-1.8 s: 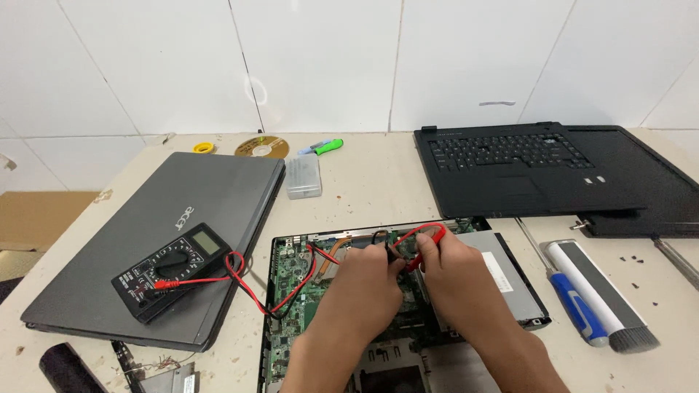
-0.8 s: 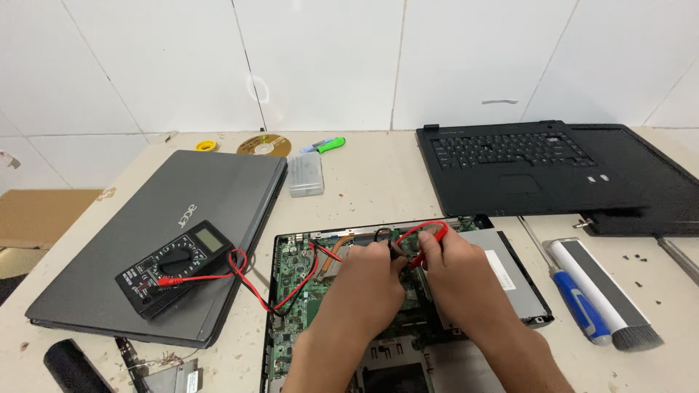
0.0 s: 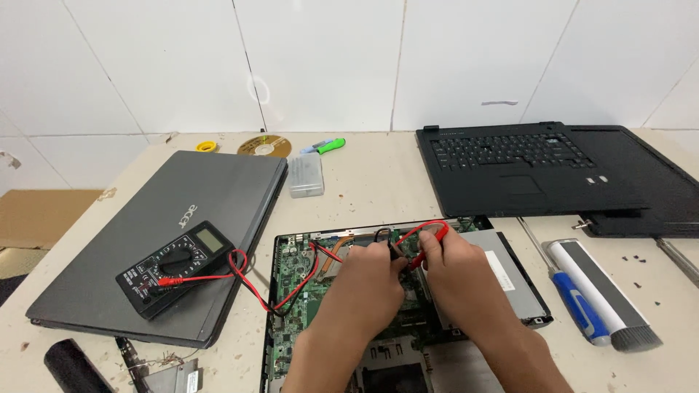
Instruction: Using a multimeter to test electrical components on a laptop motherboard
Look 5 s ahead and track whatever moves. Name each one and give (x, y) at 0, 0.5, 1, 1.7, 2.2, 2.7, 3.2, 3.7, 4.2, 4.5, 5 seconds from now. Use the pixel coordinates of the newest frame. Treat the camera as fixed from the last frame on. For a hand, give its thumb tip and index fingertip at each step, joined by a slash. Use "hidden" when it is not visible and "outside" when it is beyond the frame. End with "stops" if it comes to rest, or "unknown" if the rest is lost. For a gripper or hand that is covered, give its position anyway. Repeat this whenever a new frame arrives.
right hand: (428, 235)/(434, 262) (424, 237)/(426, 249) (424, 235)/(429, 258) (424, 236)/(424, 251) (426, 235)/(425, 258) (426, 235)/(425, 258) (425, 236)/(429, 260) (424, 237)/(425, 251) (424, 236)/(428, 260) (425, 235)/(427, 254) (430, 233)/(431, 254)

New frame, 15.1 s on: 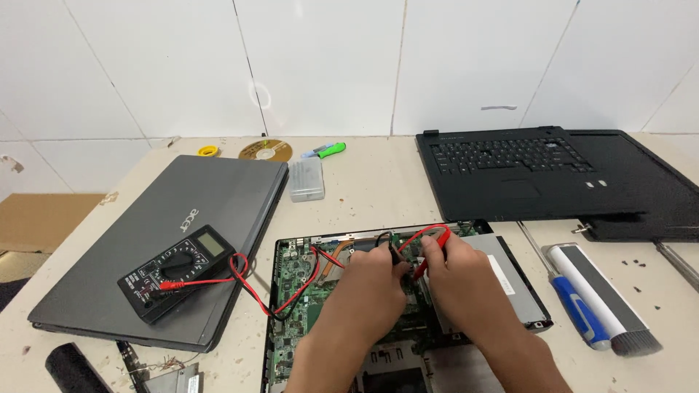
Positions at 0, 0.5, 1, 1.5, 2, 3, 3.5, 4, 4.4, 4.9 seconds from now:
red multimeter probe: (433, 253) (432, 253) (431, 254) (434, 254) (438, 260) (445, 272) (443, 274) (445, 271) (450, 272) (446, 278)
black multimeter probe: (395, 257) (396, 257) (396, 258) (397, 259) (399, 268) (408, 284) (410, 291) (405, 291) (406, 294) (408, 302)
left hand: (398, 270)/(395, 274) (400, 269)/(394, 272) (401, 269)/(395, 270) (402, 269)/(395, 274) (400, 275)/(403, 285) (404, 300)/(408, 289) (411, 322)/(403, 282) (415, 309)/(402, 285) (419, 303)/(410, 297) (423, 317)/(412, 301)
right hand: (429, 240)/(437, 267) (428, 240)/(437, 268) (426, 241)/(435, 259) (431, 240)/(442, 270) (434, 241)/(446, 273) (441, 257)/(444, 282) (430, 262)/(436, 289) (435, 259)/(448, 286) (439, 257)/(457, 290) (436, 264)/(453, 295)

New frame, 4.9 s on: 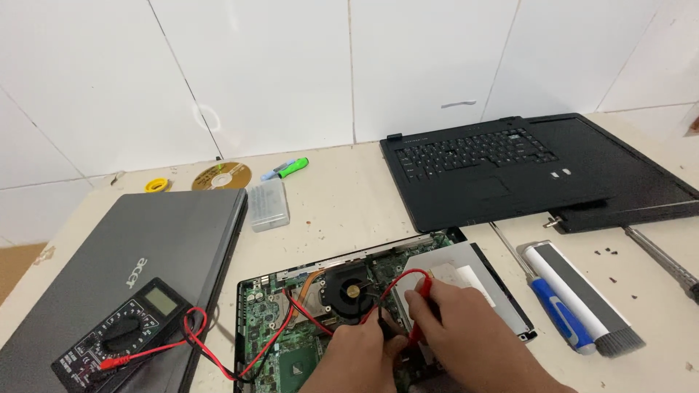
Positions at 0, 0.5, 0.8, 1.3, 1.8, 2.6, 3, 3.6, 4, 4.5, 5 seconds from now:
red multimeter probe: (421, 307) (420, 311) (418, 311) (417, 300) (397, 310) (389, 312) (406, 294) (406, 294) (399, 294) stops
black multimeter probe: (387, 330) (388, 330) (384, 328) (351, 317) (348, 323) (350, 321) (342, 316) (339, 307) stops
left hand: (403, 345)/(391, 327) (400, 348)/(395, 314) (396, 341)/(399, 304) (362, 323)/(360, 332) (357, 332)/(354, 342) (357, 330)/(356, 340) (353, 325)/(352, 337) (348, 314)/(355, 324) (350, 314)/(347, 325) (349, 314)/(346, 324) (352, 314)/(347, 330)
right hand: (408, 293)/(429, 324) (406, 300)/(425, 324) (403, 300)/(421, 328) (405, 277)/(424, 319) (380, 303)/(404, 324) (370, 310)/(385, 317) (389, 287)/(405, 311) (390, 287)/(400, 310) (381, 288)/(396, 310) stops

